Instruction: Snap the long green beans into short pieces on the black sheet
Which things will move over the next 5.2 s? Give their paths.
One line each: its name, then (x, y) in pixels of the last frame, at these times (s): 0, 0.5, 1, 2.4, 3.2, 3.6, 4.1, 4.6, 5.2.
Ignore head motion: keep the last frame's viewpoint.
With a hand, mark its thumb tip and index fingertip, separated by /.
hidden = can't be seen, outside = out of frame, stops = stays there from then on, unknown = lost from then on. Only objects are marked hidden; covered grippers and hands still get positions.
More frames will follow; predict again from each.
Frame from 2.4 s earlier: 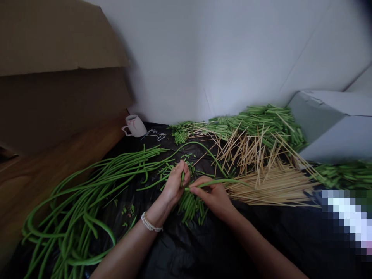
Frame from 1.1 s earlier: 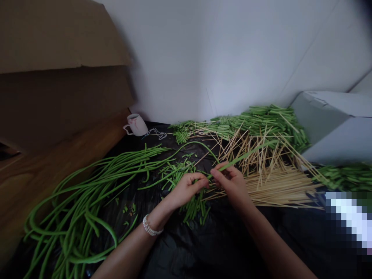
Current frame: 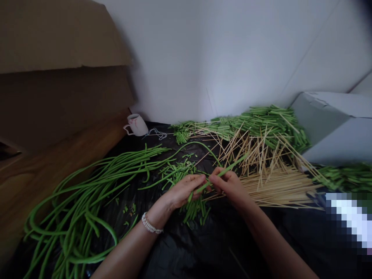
long green bean: (220, 174) (217, 171) (216, 177) (208, 172) (200, 176) (203, 177) (200, 177) hidden hidden
handful of short bean pieces: (191, 195) (191, 197) (187, 182) (192, 185) (191, 184) (192, 180) (194, 180) (181, 175) (183, 177)
left hand: (207, 176)/(209, 191) (210, 183)/(208, 189) (196, 167)/(192, 174) (200, 169)/(200, 179) (202, 169)/(203, 171) (206, 176)/(201, 182) (204, 176)/(203, 181) (187, 163)/(187, 166) (187, 164)/(189, 163)
right hand: (209, 176)/(214, 183) (214, 169)/(215, 171) (206, 178)/(206, 178) (210, 173)/(212, 173) (207, 180)/(200, 171) (209, 181)/(206, 185) (205, 176)/(206, 187) (221, 168)/(221, 161) (222, 171)/(222, 174)

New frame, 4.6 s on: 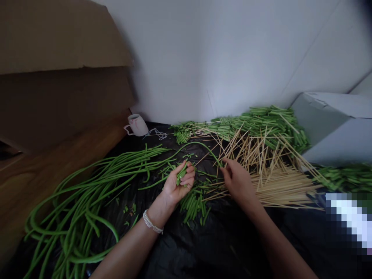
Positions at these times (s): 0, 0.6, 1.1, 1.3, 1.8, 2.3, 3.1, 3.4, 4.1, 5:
long green bean: (196, 143) (196, 143) (194, 147) (195, 140) (224, 148) (242, 179) (240, 173) (236, 162) (239, 165) (238, 183)
handful of short bean pieces: (181, 175) (183, 178) (190, 182) (190, 187) (194, 186) (195, 182) (190, 180) (190, 184) (193, 194) (192, 184)
left hand: (187, 163)/(187, 166) (187, 165)/(189, 163) (204, 172)/(205, 173) (204, 172)/(207, 174) (210, 179)/(211, 187) (203, 170)/(203, 175) (197, 165)/(197, 170) (200, 171)/(204, 173) (210, 179)/(210, 190) (198, 165)/(200, 179)
right hand: (221, 168)/(221, 161) (222, 172)/(222, 174) (206, 180)/(206, 181) (211, 169)/(209, 177) (213, 170)/(213, 171) (206, 177)/(203, 173) (215, 170)/(214, 168) (220, 167)/(216, 172) (212, 172)/(212, 173) (203, 180)/(200, 175)

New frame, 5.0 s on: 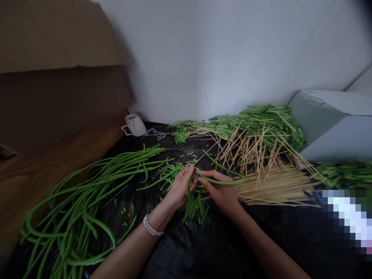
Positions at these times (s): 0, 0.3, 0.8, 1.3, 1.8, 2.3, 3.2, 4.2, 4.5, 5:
long green bean: (235, 182) (235, 183) (231, 186) (231, 164) (231, 165) (227, 173) (221, 159) (227, 168) (224, 159) (223, 161)
handful of short bean pieces: (190, 184) (189, 183) (189, 184) (193, 191) (195, 191) (190, 184) (196, 194) (188, 182) (192, 188) (196, 191)
left hand: (196, 165)/(198, 178) (194, 164)/(200, 170) (194, 164)/(195, 174) (204, 173)/(203, 182) (207, 176)/(203, 183) (195, 165)/(194, 173) (212, 186)/(206, 191) (194, 164)/(194, 174) (201, 170)/(197, 179) (207, 176)/(204, 183)
right hand: (201, 179)/(198, 174) (200, 180)/(197, 175) (198, 182)/(195, 174) (205, 174)/(204, 176) (212, 169)/(211, 169) (197, 184)/(193, 175) (211, 169)/(210, 173) (202, 179)/(200, 177) (215, 167)/(213, 175) (207, 174)/(207, 179)

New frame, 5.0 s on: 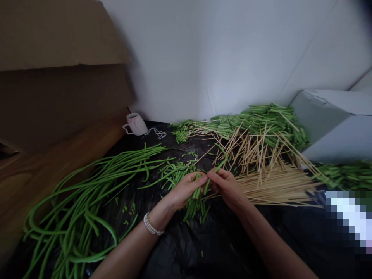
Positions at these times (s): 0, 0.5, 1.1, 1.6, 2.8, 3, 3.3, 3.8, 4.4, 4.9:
long green bean: (224, 160) (222, 159) (252, 186) (242, 209) (222, 157) (230, 158) (231, 174) (228, 175) (230, 162) (222, 164)
handful of short bean pieces: (197, 191) (198, 195) (192, 181) (188, 181) (196, 195) (195, 188) (191, 180) (191, 180) (195, 191) (195, 196)
left hand: (208, 176)/(205, 182) (214, 188)/(210, 192) (201, 170)/(197, 174) (197, 165)/(193, 172) (212, 186)/(207, 188) (207, 177)/(202, 179) (199, 168)/(194, 172) (195, 163)/(194, 172) (209, 181)/(205, 183) (209, 182)/(207, 186)
right hand: (209, 173)/(208, 178) (213, 169)/(212, 171) (207, 175)/(205, 170) (201, 181)/(197, 174) (213, 169)/(213, 173) (213, 169)/(210, 169) (207, 174)/(203, 169) (205, 177)/(198, 175) (213, 169)/(209, 170) (210, 170)/(208, 175)

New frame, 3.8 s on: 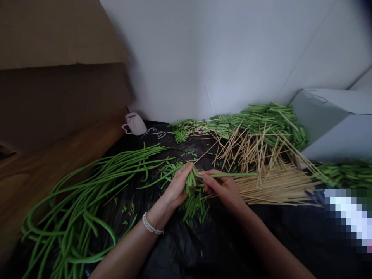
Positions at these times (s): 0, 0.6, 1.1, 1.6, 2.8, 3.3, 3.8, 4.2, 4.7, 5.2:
long green bean: (228, 175) (230, 162) (221, 163) (220, 178) (217, 169) (214, 170) (204, 181) (214, 170) (214, 170) (209, 167)
handful of short bean pieces: (191, 180) (195, 191) (195, 195) (191, 182) (195, 193) (196, 193) (190, 180) (182, 171) (185, 174) hidden
left hand: (195, 163)/(193, 172) (208, 180)/(205, 183) (208, 182)/(206, 185) (198, 168)/(194, 171) (209, 181)/(204, 185) (210, 182)/(206, 184) (197, 166)/(194, 169) (185, 159)/(182, 165) (190, 164)/(192, 163) (203, 174)/(202, 176)
right hand: (204, 177)/(198, 175) (212, 168)/(209, 170) (210, 170)/(207, 175) (203, 178)/(201, 171) (218, 164)/(214, 168) (212, 168)/(210, 171) (199, 183)/(196, 177) (212, 168)/(211, 177) (212, 168)/(211, 176) (216, 165)/(213, 172)

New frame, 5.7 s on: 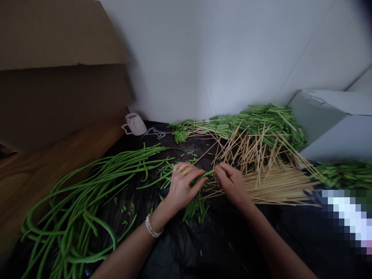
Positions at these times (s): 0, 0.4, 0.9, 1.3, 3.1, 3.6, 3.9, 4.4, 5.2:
short green bean piece: hidden hidden hidden hidden hidden (211, 177) (210, 177) (198, 167) (191, 173)
bamboo skewer: hidden hidden hidden hidden hidden (226, 188) (224, 190) (216, 175) (208, 182)
right hand: (215, 168)/(219, 180) (209, 176)/(216, 186) (209, 171)/(210, 185) (207, 175)/(208, 182) (207, 186)/(197, 177) (236, 190)/(235, 191) (231, 189)/(231, 193) (224, 181)/(217, 173) (221, 187)/(210, 179)

